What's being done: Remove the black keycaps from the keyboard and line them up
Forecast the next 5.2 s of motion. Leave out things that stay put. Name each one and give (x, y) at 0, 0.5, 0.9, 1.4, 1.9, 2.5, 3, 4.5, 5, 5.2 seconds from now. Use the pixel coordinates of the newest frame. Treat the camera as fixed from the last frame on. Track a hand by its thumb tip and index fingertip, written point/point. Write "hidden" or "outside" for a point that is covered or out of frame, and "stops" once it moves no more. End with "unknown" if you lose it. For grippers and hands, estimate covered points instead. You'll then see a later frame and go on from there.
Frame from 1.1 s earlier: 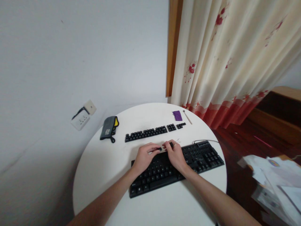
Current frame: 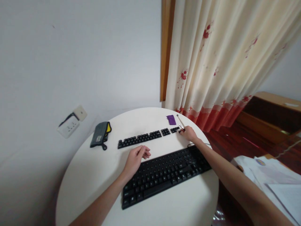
wire keycap puller with black handle: (183, 129) (182, 129) (182, 128) (181, 128) (205, 136) (208, 153) (207, 140) (184, 130) (184, 130) (186, 129)
black keycap: hidden hidden hidden hidden hidden (205, 151) (200, 136) (181, 131) stops
left hand: (147, 146)/(149, 152) (147, 146)/(150, 152) (147, 146)/(149, 152) (147, 147)/(150, 152) (148, 147)/(151, 153) (150, 148)/(152, 154) (150, 149)/(153, 155) (150, 150)/(153, 156) (151, 150)/(153, 156) (149, 149)/(152, 154)
right hand: (181, 134)/(181, 132) (180, 133)/(181, 132) (180, 132)/(180, 131) (180, 132)/(179, 131) (199, 136)/(198, 138) (205, 152)/(208, 158) (202, 138)/(201, 138) (182, 133)/(184, 133) (182, 133)/(183, 134) (183, 129)/(184, 130)

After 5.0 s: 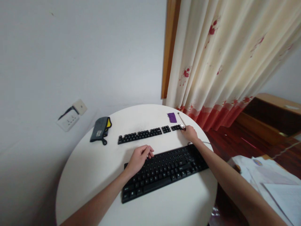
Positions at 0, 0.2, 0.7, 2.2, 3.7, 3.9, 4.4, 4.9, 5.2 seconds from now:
wire keycap puller with black handle: (184, 128) (187, 127) (187, 121) (185, 126) (158, 146) (146, 154) (137, 165) stops
wide black keycap: hidden hidden hidden hidden hidden hidden hidden (124, 183) (120, 176)
left hand: (151, 147)/(154, 152) (149, 145)/(152, 151) (135, 135)/(140, 140) (138, 137)/(142, 141) (132, 165)/(135, 160) (130, 184)/(133, 176) (129, 187)/(133, 182) (127, 185)/(132, 182) (121, 175)/(125, 172)
right hand: (182, 131)/(184, 132) (184, 127)/(185, 128) (191, 117)/(182, 119) (184, 127)/(182, 129) (158, 138)/(153, 144) (144, 146)/(142, 154) (136, 158)/(134, 165) (138, 157)/(136, 166) (138, 157)/(137, 165)

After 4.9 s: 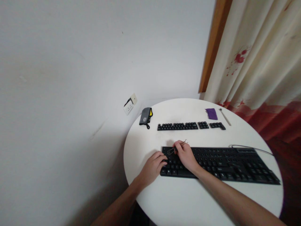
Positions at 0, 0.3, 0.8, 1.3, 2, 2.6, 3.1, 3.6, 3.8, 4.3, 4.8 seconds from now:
wire keycap puller with black handle: (176, 148) (176, 148) (176, 148) (176, 148) (176, 148) (176, 148) (175, 148) (174, 153) (173, 153) (172, 152) (184, 140)
wide black keycap: (164, 159) (161, 152) (160, 132) stops
black keycap: hidden hidden hidden hidden hidden hidden hidden hidden hidden (169, 160) (174, 146)
left hand: (166, 162)/(169, 161) (162, 152)/(165, 151) (161, 133)/(160, 133) (160, 133)/(160, 131) (159, 133)/(156, 132) (159, 133)/(157, 132) (159, 134)/(156, 133) (168, 143)/(168, 145) (170, 149)/(171, 148) (169, 149)/(170, 148) (171, 140)/(174, 139)
right hand: (176, 142)/(173, 149) (176, 142)/(174, 149) (176, 142)/(173, 148) (175, 142)/(172, 147) (175, 142)/(172, 148) (175, 142)/(172, 148) (174, 143)/(173, 148) (170, 153)/(169, 157) (169, 155)/(168, 159) (167, 153)/(168, 158) (179, 137)/(177, 145)

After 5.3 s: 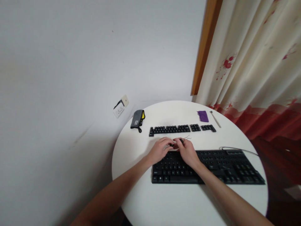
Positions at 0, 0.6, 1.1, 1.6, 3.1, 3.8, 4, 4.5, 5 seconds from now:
wire keycap puller with black handle: (181, 141) (183, 142) (181, 143) (181, 143) (173, 155) (171, 152) (180, 143) stops
black keycap: (171, 145) (166, 141) (155, 137) stops
black keycap: hidden hidden hidden hidden hidden (169, 162) (171, 151) (171, 146) (173, 146)
left hand: (173, 148)/(175, 145) (168, 143)/(168, 140) (158, 139)/(157, 135) (156, 137)/(154, 129) (165, 147)/(167, 146) (168, 151)/(170, 152) (167, 144)/(170, 144) (172, 148)/(173, 144) (172, 148)/(174, 148)
right hand: (176, 139)/(172, 141) (177, 138)/(175, 146) (176, 140)/(174, 146) (175, 140)/(173, 147) (168, 154)/(168, 160) (167, 152)/(167, 161) (175, 140)/(173, 148) (176, 140)/(172, 145) (177, 139)/(174, 144)

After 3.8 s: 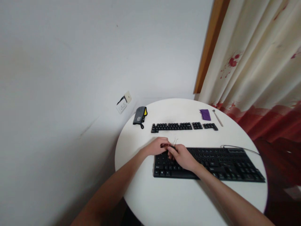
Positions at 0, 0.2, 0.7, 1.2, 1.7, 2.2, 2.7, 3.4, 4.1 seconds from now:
wire keycap puller with black handle: (173, 148) (182, 139) (182, 139) (183, 139) (184, 138) (182, 139) (185, 138) stops
black keycap: (170, 158) (173, 147) (173, 142) (175, 142) (174, 144) (173, 143) (174, 143) (160, 131) (159, 131)
left hand: (169, 147)/(171, 149) (169, 140)/(172, 140) (173, 144)/(175, 141) (174, 145)/(176, 145) (174, 146)/(177, 144) (174, 144)/(175, 144) (174, 146)/(177, 143) (163, 134)/(162, 134) (161, 133)/(161, 125)
right hand: (168, 147)/(169, 157) (177, 137)/(175, 144) (178, 137)/(174, 142) (179, 136)/(175, 140) (180, 134)/(176, 140) (177, 136)/(173, 141) (179, 135)/(176, 140) (181, 133)/(177, 139) (181, 133)/(177, 139)

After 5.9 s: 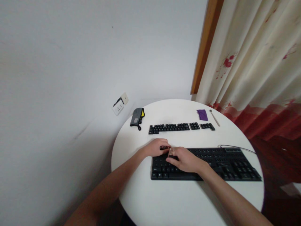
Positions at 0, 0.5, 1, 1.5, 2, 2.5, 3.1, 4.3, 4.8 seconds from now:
wire keycap puller with black handle: (173, 156) (172, 150) (189, 133) (185, 136) (186, 135) (186, 135) (186, 136) (177, 160) (178, 148)
black keycap: hidden (171, 159) (178, 139) (176, 142) (162, 132) stops
left hand: (169, 151)/(170, 151) (169, 151)/(170, 151) (181, 142)/(182, 140) (178, 144)/(181, 143) (165, 134)/(165, 132) (162, 137)/(163, 131) (161, 135)/(160, 125) (175, 147)/(177, 147) (174, 147)/(175, 149)
right hand: (167, 160)/(169, 164) (168, 152)/(171, 161) (184, 131)/(181, 137) (180, 134)/(178, 139) (181, 132)/(180, 139) (181, 133)/(179, 140) (180, 133)/(178, 140) (171, 162)/(172, 166) (175, 148)/(175, 157)

